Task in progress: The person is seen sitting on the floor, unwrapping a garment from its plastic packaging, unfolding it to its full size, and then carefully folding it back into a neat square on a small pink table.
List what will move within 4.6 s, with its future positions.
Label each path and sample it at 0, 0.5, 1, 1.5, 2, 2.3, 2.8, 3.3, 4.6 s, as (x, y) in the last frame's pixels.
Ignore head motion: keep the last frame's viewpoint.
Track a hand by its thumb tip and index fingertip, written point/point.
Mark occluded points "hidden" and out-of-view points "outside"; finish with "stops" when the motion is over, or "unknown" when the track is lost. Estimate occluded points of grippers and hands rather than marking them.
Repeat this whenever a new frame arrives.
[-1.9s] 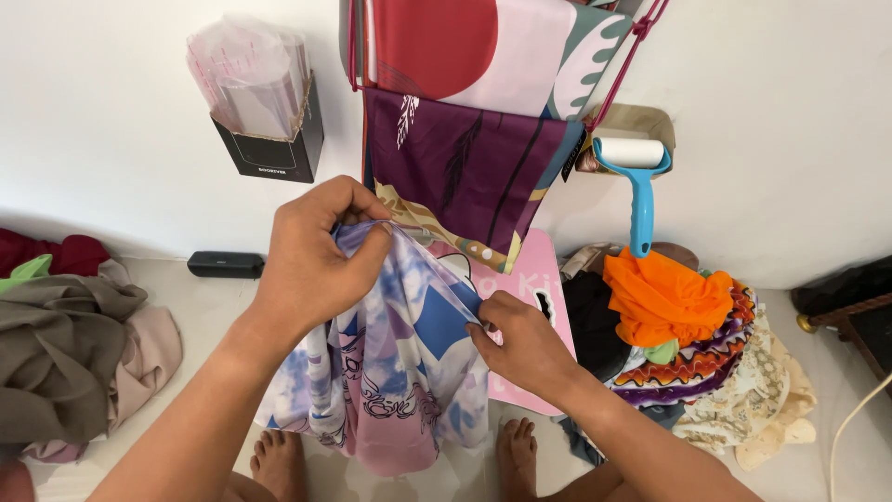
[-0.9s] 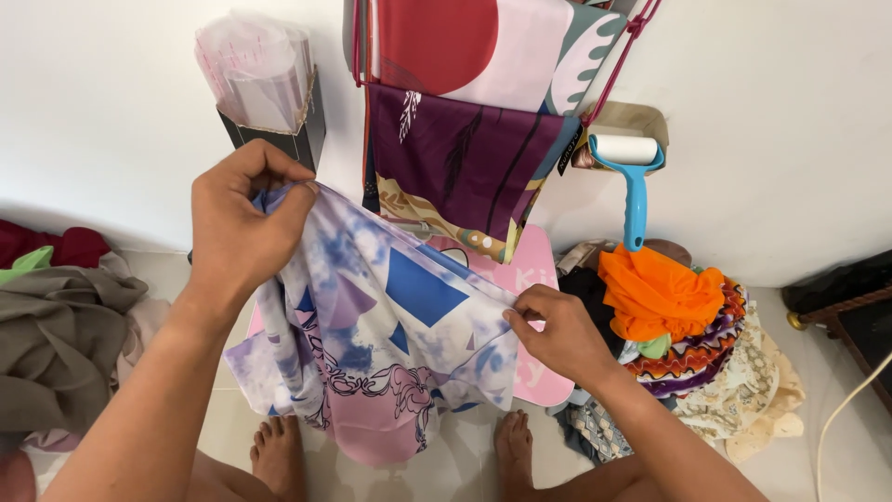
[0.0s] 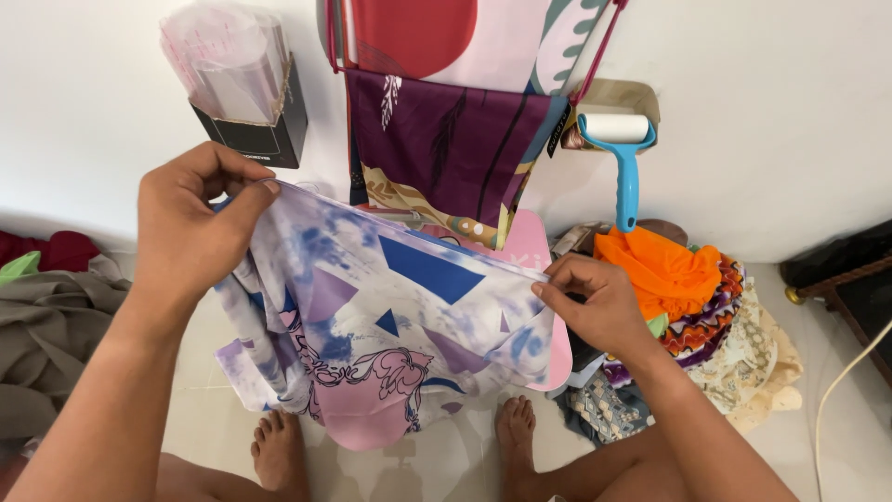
purple, blue and pink patterned scarf: (383, 315) (395, 316) (395, 317) (439, 376) (391, 376) (393, 370) (392, 370) (395, 376) (383, 350)
left hand: (264, 190)/(266, 186) (261, 203)/(264, 199) (262, 213)/(266, 209) (459, 327)/(474, 270) (458, 303)/(459, 297) (443, 287)/(444, 281) (446, 283)/(450, 278) (456, 304)/(460, 300) (420, 272)/(415, 263)
right hand: (539, 292)/(554, 305) (562, 275)/(562, 271) (557, 276)/(557, 272) (492, 311)/(491, 313) (483, 312)/(478, 297) (485, 309)/(480, 289) (474, 295)/(471, 283) (474, 299)/(473, 286) (511, 260)/(506, 260)

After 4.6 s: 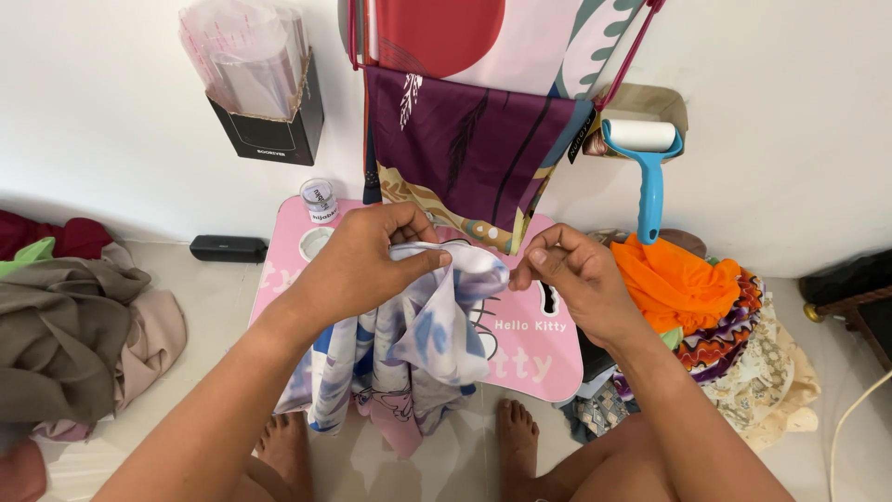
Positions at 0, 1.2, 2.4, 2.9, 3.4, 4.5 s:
purple, blue and pink patterned scarf: (394, 339) (387, 328) (379, 353) (376, 323) (398, 326) (401, 329)
left hand: (437, 261)/(432, 252) (400, 213)/(398, 214) (452, 221)/(450, 223) (406, 206)/(406, 207) (392, 232)/(395, 232) (396, 243)/(396, 241)
right hand: (530, 254)/(523, 253) (481, 311)/(483, 283) (423, 341)/(400, 312) (456, 329)/(466, 315) (527, 281)/(535, 263) (542, 280)/(537, 274)

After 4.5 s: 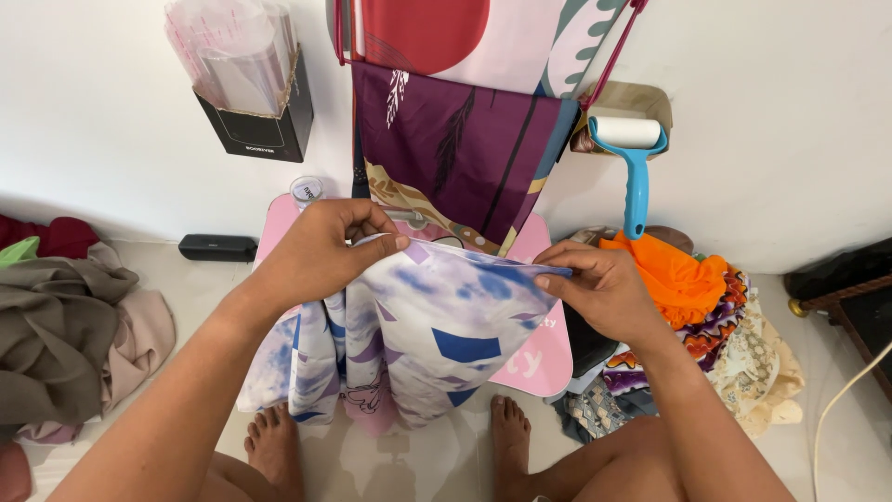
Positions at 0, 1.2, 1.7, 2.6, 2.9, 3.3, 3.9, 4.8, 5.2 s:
purple, blue and pink patterned scarf: (400, 329) (400, 337) (399, 336) (398, 336) (398, 333) (401, 323) (400, 352) (393, 358) (393, 357)
left hand: (395, 243)/(395, 242) (391, 245)/(390, 246) (392, 241)/(389, 242) (380, 239)/(376, 241) (375, 235)/(372, 237) (385, 215)/(381, 222) (405, 200)/(445, 224) (478, 287)/(480, 273) (475, 286)/(474, 277)
right hand: (540, 281)/(535, 276) (543, 278)/(546, 264) (545, 274)/(547, 264) (544, 270)/(544, 256) (539, 267)/(540, 254) (525, 271)/(519, 259) (444, 270)/(445, 281) (496, 278)/(499, 275) (498, 286)/(495, 281)

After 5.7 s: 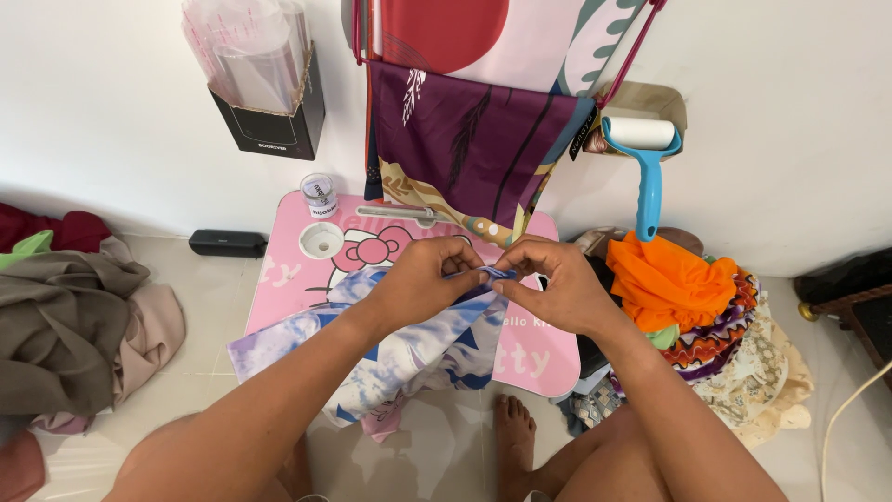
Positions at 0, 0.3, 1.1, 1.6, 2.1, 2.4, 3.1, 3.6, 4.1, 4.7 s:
purple, blue and pink patterned scarf: (397, 351) (396, 351) (482, 327) (522, 327) (460, 338) (435, 346) (401, 370) (410, 385) (402, 393) (386, 417)
left hand: (482, 281)/(479, 275) (483, 287)/(479, 278) (421, 307)/(391, 298) (371, 310)/(354, 302) (281, 252)/(254, 259) (211, 246)/(212, 233) (90, 234)/(94, 226) (71, 271)/(84, 254) (13, 299)/(41, 279) outside
right hand: (497, 286)/(496, 272) (493, 285)/(493, 274) (660, 243)/(666, 231) (749, 255)/(759, 245) (707, 293)/(709, 279) (684, 314)/(685, 298) (720, 302)/(730, 285) (731, 313)/(735, 297) (758, 319)/(765, 309) (863, 371)/(882, 356)

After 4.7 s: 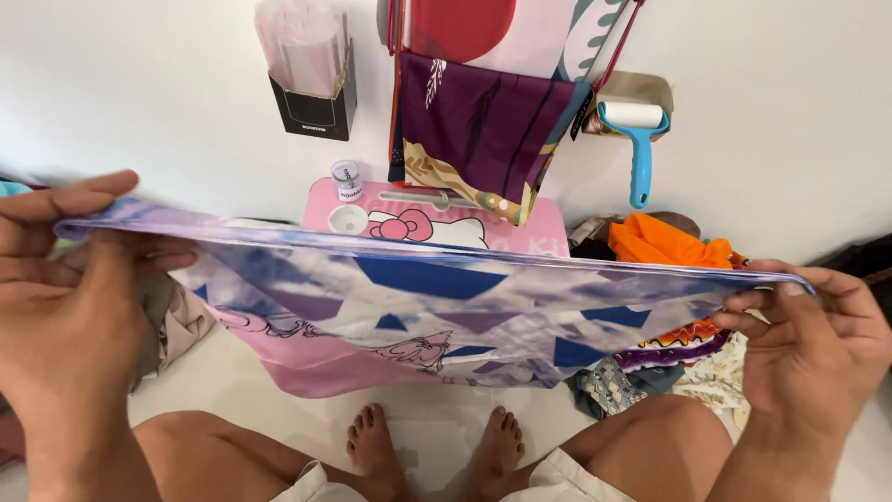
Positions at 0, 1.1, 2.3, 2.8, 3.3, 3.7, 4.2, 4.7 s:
purple, blue and pink patterned scarf: (432, 304) (420, 284) (418, 299) (422, 306) (421, 316) (422, 321) (416, 316) (420, 328)
left hand: (112, 216)/(85, 209) (323, 238)/(317, 215) (316, 240)/(313, 218) (295, 239)/(297, 229) (302, 299)/(300, 287) (299, 287)/(302, 276) (282, 291)/(287, 281) (296, 329)/(297, 323)
right hand: (805, 288)/(818, 275) (539, 253)/(542, 250) (537, 262)/(541, 259) (562, 271)/(566, 266) (539, 308)/(542, 306) (538, 293)/(542, 291) (553, 295)/(555, 292) (551, 322)/(546, 318)

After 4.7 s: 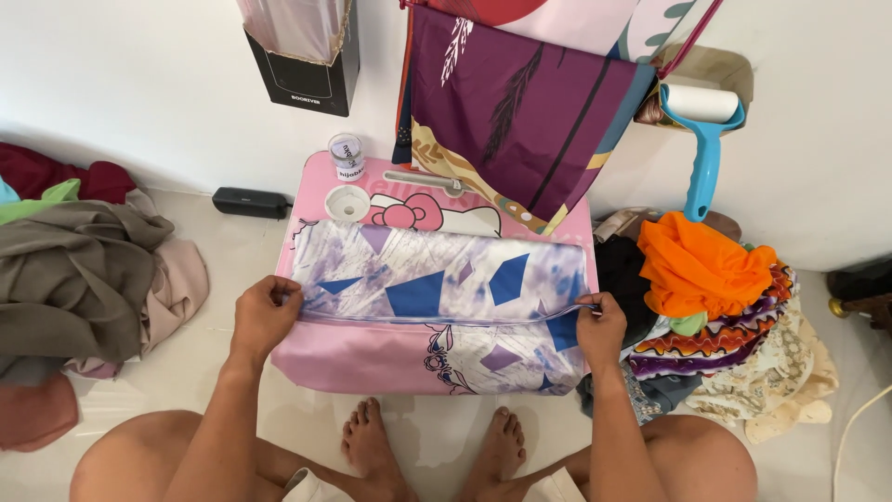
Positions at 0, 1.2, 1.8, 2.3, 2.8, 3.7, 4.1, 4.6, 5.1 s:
purple, blue and pink patterned scarf: (435, 307) (432, 306) (439, 282) (439, 282) (439, 282) (416, 295) (407, 293) stops
left hand: (296, 300)/(298, 292) (292, 289)/(282, 275) (408, 254)/(394, 222) (366, 221)/(339, 191) (297, 231)/(263, 217) (267, 361)/(270, 356) (259, 356)/(271, 357) (231, 373)/(254, 374) (244, 363)/(262, 359)
right hand: (586, 308)/(581, 303) (588, 319)/(584, 303) (476, 263)/(482, 234) (534, 253)/(552, 226) (567, 263)/(593, 240) (364, 288)/(369, 253) (296, 274)/(303, 240) stops

